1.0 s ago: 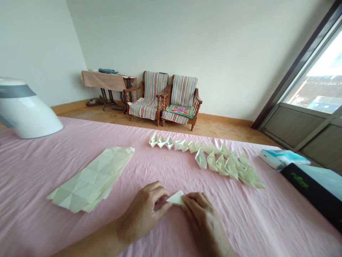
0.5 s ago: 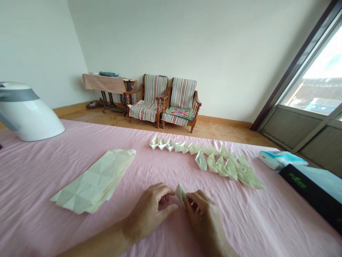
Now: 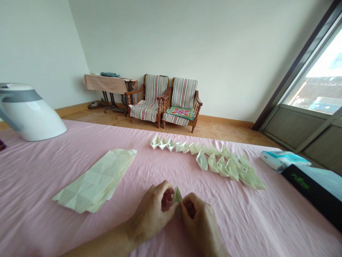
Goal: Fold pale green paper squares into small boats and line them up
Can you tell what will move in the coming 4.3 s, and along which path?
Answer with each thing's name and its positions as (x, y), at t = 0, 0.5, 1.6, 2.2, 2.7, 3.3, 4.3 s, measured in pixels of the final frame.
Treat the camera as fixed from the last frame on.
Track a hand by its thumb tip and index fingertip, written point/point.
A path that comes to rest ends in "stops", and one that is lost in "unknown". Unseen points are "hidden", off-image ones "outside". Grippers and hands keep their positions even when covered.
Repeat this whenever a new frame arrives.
pale green folded paper boat: (177, 196) (179, 203) (177, 203) (178, 202) (178, 205) (178, 204) (178, 209)
left hand: (173, 205)/(173, 200) (168, 205)/(173, 204) (174, 211)/(179, 215) (171, 215)/(181, 215) (168, 223)/(180, 222) (168, 229)/(181, 225) (170, 221)/(180, 222)
right hand: (181, 204)/(181, 212) (188, 205)/(180, 200) (186, 219)/(176, 213) (194, 223)/(176, 217) (196, 224)/(180, 224) (183, 205)/(183, 190) (184, 204)/(184, 206)

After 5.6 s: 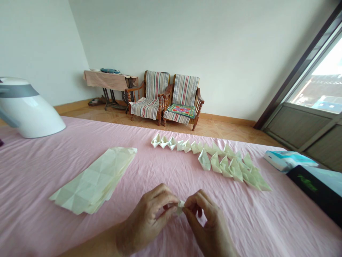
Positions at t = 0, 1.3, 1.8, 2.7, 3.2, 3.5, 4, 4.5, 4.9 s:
pale green folded paper boat: (180, 207) (179, 202) (179, 205) (179, 196) (178, 189) (179, 201) (181, 199) stops
left hand: (177, 208)/(181, 210) (177, 202)/(185, 197) (176, 196)/(180, 201) (167, 192)/(165, 198) (164, 180)/(158, 187) (161, 194)/(162, 197) (170, 201)/(180, 205) (177, 203)/(185, 206) (177, 204)/(176, 209)
right hand: (187, 207)/(187, 216) (185, 202)/(181, 202) (188, 200)/(185, 206) (193, 200)/(192, 205) (197, 192)/(197, 198) (194, 201)/(195, 203) (193, 196)/(193, 200) (197, 199)/(192, 197) (192, 216)/(181, 204)

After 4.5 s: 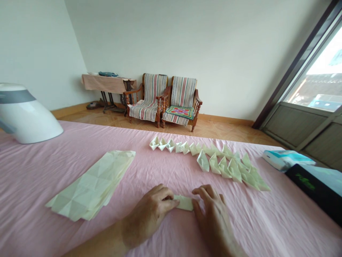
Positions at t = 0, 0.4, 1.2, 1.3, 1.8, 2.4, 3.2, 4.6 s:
pale green folded paper boat: (182, 203) (182, 202) (181, 202) (181, 202) (180, 203) (179, 202) (180, 204) (178, 219)
left hand: (177, 206)/(184, 209) (176, 207)/(176, 213) (172, 223)/(176, 209) (170, 220)/(175, 210) (167, 215)/(172, 210) (168, 214)/(169, 215) (168, 206)/(173, 209) (170, 217)/(174, 226)
right hand: (196, 201)/(192, 199) (191, 220)/(181, 208) (182, 224)/(182, 207) (184, 223)/(184, 208) (193, 218)/(190, 212) (189, 219)/(182, 208) (194, 212)/(191, 210) (186, 217)/(176, 219)

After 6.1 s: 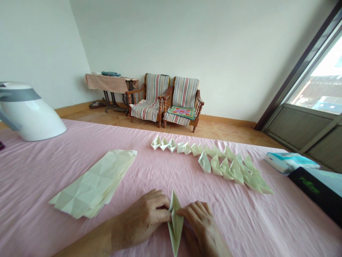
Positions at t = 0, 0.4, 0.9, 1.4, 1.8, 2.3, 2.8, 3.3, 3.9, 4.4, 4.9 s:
pale green folded paper boat: (175, 221) (175, 223) (176, 220) (178, 207) (179, 198) (194, 167) (192, 160) stops
left hand: (169, 216)/(171, 227) (170, 217)/(172, 228) (167, 215)/(173, 224) (165, 204)/(172, 203) (165, 205)/(175, 205) (166, 205)/(172, 208) (165, 206)/(172, 210) (165, 205)/(171, 211) (166, 206)/(172, 212) (164, 208)/(168, 217) (150, 226)/(160, 229)
right hand: (182, 223)/(175, 218) (180, 223)/(173, 223) (184, 232)/(180, 222) unknown

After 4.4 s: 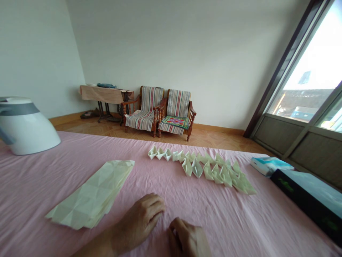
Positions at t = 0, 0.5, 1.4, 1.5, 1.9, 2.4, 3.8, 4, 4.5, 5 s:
pale green creased paper sheet: (94, 193) (94, 193) (94, 193) (95, 193) (96, 193) (95, 194) (167, 226) (167, 223) (169, 218) (171, 228)
left hand: (162, 213)/(166, 221) (149, 231)/(159, 233) (113, 190)/(113, 176) (112, 190)/(112, 176) (110, 188)/(113, 176) (104, 187)/(105, 193) (137, 214)/(156, 197) (148, 222)/(162, 204) (151, 229)/(164, 214) (152, 226)/(152, 237)
right hand: (171, 229)/(171, 236) (175, 230)/(172, 238) (173, 233)/(171, 240) (173, 233)/(171, 239) (172, 233)/(171, 240) (172, 233)/(171, 240) (195, 213)/(191, 214) (194, 213)/(189, 213) (191, 208)/(190, 210) (190, 232)/(183, 232)

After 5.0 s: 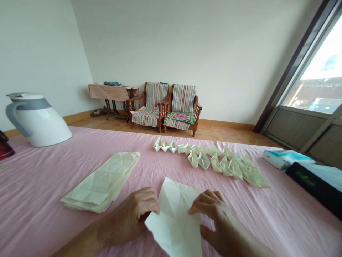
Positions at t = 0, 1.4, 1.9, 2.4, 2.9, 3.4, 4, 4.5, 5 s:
pale green creased paper sheet: (177, 216) (179, 205) (179, 205) (179, 204) (180, 202) (180, 202) (180, 203) (178, 204) (178, 199)
left hand: (158, 213)/(158, 223) (160, 206)/(168, 199) (161, 204)/(168, 200) (159, 204)/(170, 202) (167, 214)/(182, 209) (166, 214)/(176, 214) (162, 210)/(175, 200) (167, 220)/(174, 210) (169, 214)/(170, 221)
right hand: (197, 221)/(189, 220) (198, 213)/(192, 198) (197, 213)/(194, 199) (198, 213)/(194, 199) (187, 222)/(179, 205) unknown

